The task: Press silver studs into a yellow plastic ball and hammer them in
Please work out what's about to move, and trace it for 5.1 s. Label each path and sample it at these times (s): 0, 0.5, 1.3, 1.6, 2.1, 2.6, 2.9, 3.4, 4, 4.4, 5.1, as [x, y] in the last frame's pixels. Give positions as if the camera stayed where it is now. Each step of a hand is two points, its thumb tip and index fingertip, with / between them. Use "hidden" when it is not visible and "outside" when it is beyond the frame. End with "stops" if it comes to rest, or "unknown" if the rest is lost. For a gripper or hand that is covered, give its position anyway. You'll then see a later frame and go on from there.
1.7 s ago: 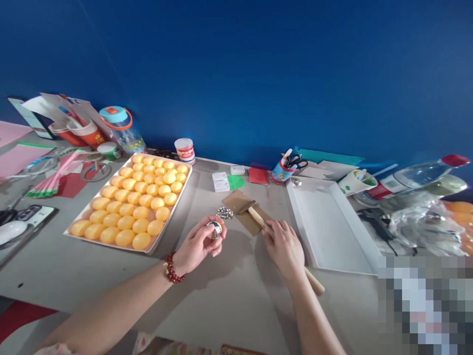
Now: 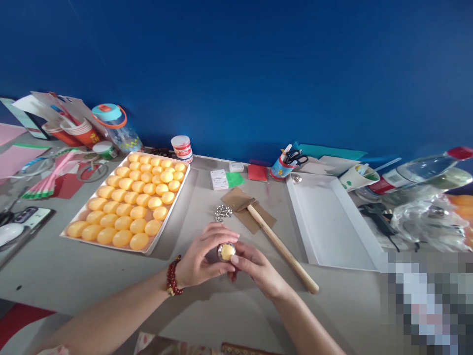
yellow ball with silver studs: [226, 252] [227, 255] [223, 247] [206, 215] [216, 227] [214, 225] [221, 235] [224, 238] [227, 241] stops
small silver stud: hidden hidden hidden hidden hidden hidden [236, 236] [237, 239] [234, 250] [236, 247] [236, 245]
left hand: [236, 271]/[239, 241] [233, 270]/[241, 244] [229, 258]/[233, 236] [213, 218]/[211, 208] [221, 230]/[223, 223] [220, 230]/[221, 219] [226, 243]/[227, 228] [226, 246]/[231, 228] [226, 249]/[233, 233] [228, 250]/[232, 232] [229, 247]/[235, 235]
right hand: [231, 256]/[225, 262] [232, 260]/[225, 261] [231, 254]/[223, 256] [238, 239]/[232, 234] [239, 241]/[231, 237] [245, 242]/[239, 239] [243, 242]/[241, 245] [240, 244]/[242, 240] [240, 252]/[238, 251] [239, 247]/[240, 250] [238, 244]/[240, 249]

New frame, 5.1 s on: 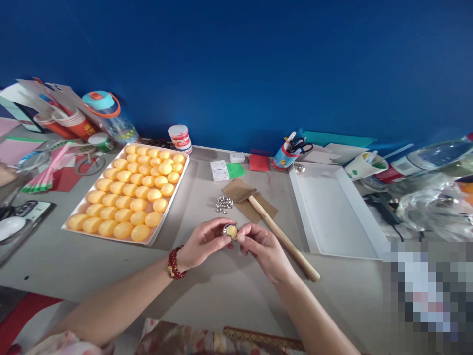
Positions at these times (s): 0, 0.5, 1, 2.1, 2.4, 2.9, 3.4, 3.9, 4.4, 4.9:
yellow ball with silver studs: [231, 232] [231, 232] [231, 232] [230, 231] [229, 231] [230, 232] [230, 232] [230, 233] [224, 225] [218, 212]
left hand: [230, 238]/[236, 226] [230, 236]/[237, 226] [231, 236]/[236, 226] [231, 236]/[236, 225] [231, 237]/[236, 225] [231, 238]/[236, 225] [231, 238]/[235, 225] [231, 238]/[237, 225] [224, 230]/[232, 218] [217, 216]/[221, 204]
right hand: [239, 235]/[241, 239] [239, 234]/[240, 238] [239, 234]/[239, 239] [238, 234]/[240, 240] [237, 233]/[239, 239] [236, 234]/[238, 240] [236, 234]/[238, 240] [238, 236]/[240, 240] [265, 222]/[265, 213] [271, 218]/[265, 218]

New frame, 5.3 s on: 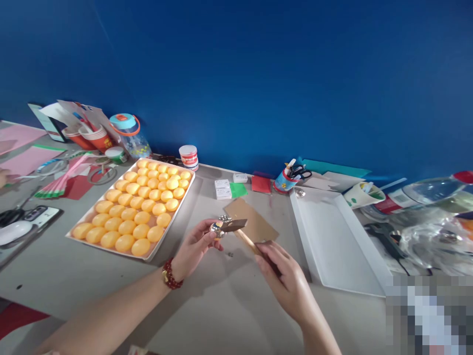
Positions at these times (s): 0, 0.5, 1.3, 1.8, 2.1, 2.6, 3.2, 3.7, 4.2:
yellow ball with silver studs: [218, 230] [218, 231] [219, 235] [219, 237] [221, 240] [221, 250] [225, 261] [230, 264] [228, 268]
wooden-handled hammer: [262, 256] [264, 259] [266, 255] [269, 251] [268, 250] [279, 255] stops
left hand: [215, 231]/[220, 224] [216, 234]/[220, 225] [219, 238]/[224, 225] [217, 238]/[222, 228] [223, 246]/[225, 231] [225, 265]/[229, 242] [223, 267]/[232, 250] [226, 266]/[235, 260] [225, 270]/[239, 264]
right hand: [260, 256]/[253, 254] [258, 257]/[251, 251] [259, 251]/[256, 252] [262, 244]/[258, 244] [262, 242]/[258, 239] [271, 244]/[266, 233] [235, 274]/[237, 241] [228, 272]/[229, 253] [225, 276]/[227, 252]

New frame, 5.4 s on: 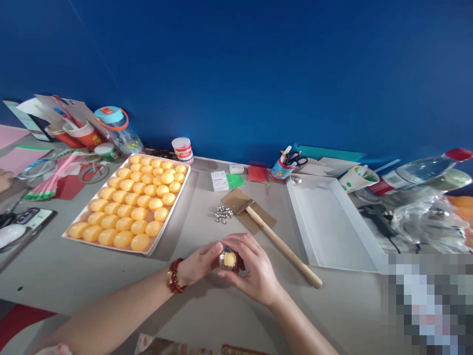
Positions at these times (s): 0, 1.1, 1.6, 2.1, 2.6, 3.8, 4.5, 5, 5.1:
yellow ball with silver studs: [228, 259] [221, 232] [225, 237] [225, 241] [227, 243] [230, 243] stops
small silver stud: hidden [231, 245] [237, 239] [235, 242] [238, 236] [238, 245] stops
left hand: [221, 241]/[238, 257] [216, 228]/[225, 221] [221, 238]/[230, 228] [225, 252]/[230, 234] [222, 243]/[231, 232] [227, 248]/[232, 235] [227, 249]/[232, 235] [226, 248]/[234, 236] [226, 248]/[236, 237]
right hand: [218, 276]/[220, 243] [240, 246]/[235, 248] [240, 243]/[240, 241] [238, 246]/[238, 241] [245, 238]/[242, 236] [241, 247]/[242, 249] stops

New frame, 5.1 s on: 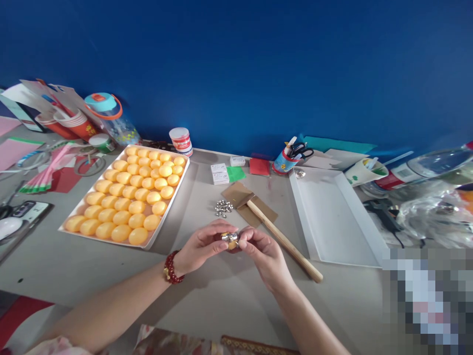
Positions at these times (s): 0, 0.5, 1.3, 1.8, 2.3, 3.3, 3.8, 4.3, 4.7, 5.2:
yellow ball with silver studs: [231, 240] [231, 243] [231, 245] [232, 247] stops
left hand: [225, 243]/[236, 232] [226, 246]/[237, 238] [226, 248]/[239, 242] [226, 250]/[238, 244] [226, 252]/[238, 245] stops
right hand: [241, 241]/[242, 245] [242, 241]/[243, 246] [242, 241]/[244, 249] [242, 247]/[243, 253] [242, 249]/[243, 254] [242, 250]/[244, 257] [242, 250]/[243, 256] [242, 250]/[243, 256] [242, 249]/[244, 254] [241, 248]/[243, 252]

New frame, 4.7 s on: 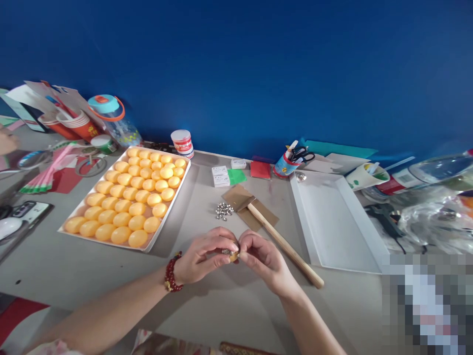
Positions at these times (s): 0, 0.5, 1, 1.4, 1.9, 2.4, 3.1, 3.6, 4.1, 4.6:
yellow ball with silver studs: [232, 254] [232, 254] [231, 254] [228, 248] [221, 234] [214, 219] stops
wooden-handled hammer: [276, 238] [276, 238] [276, 238] [276, 238] [279, 238] [265, 247] [258, 246] stops
left hand: [228, 259]/[239, 252] [228, 257]/[238, 252] [228, 258]/[238, 252] [221, 248]/[234, 243] [216, 231]/[226, 225] [208, 216]/[216, 212] stops
right hand: [243, 253]/[244, 258] [242, 252]/[244, 257] [240, 251]/[244, 256] [254, 241]/[248, 246] [272, 229]/[266, 222] [257, 243]/[250, 239] [254, 244]/[246, 237] stops

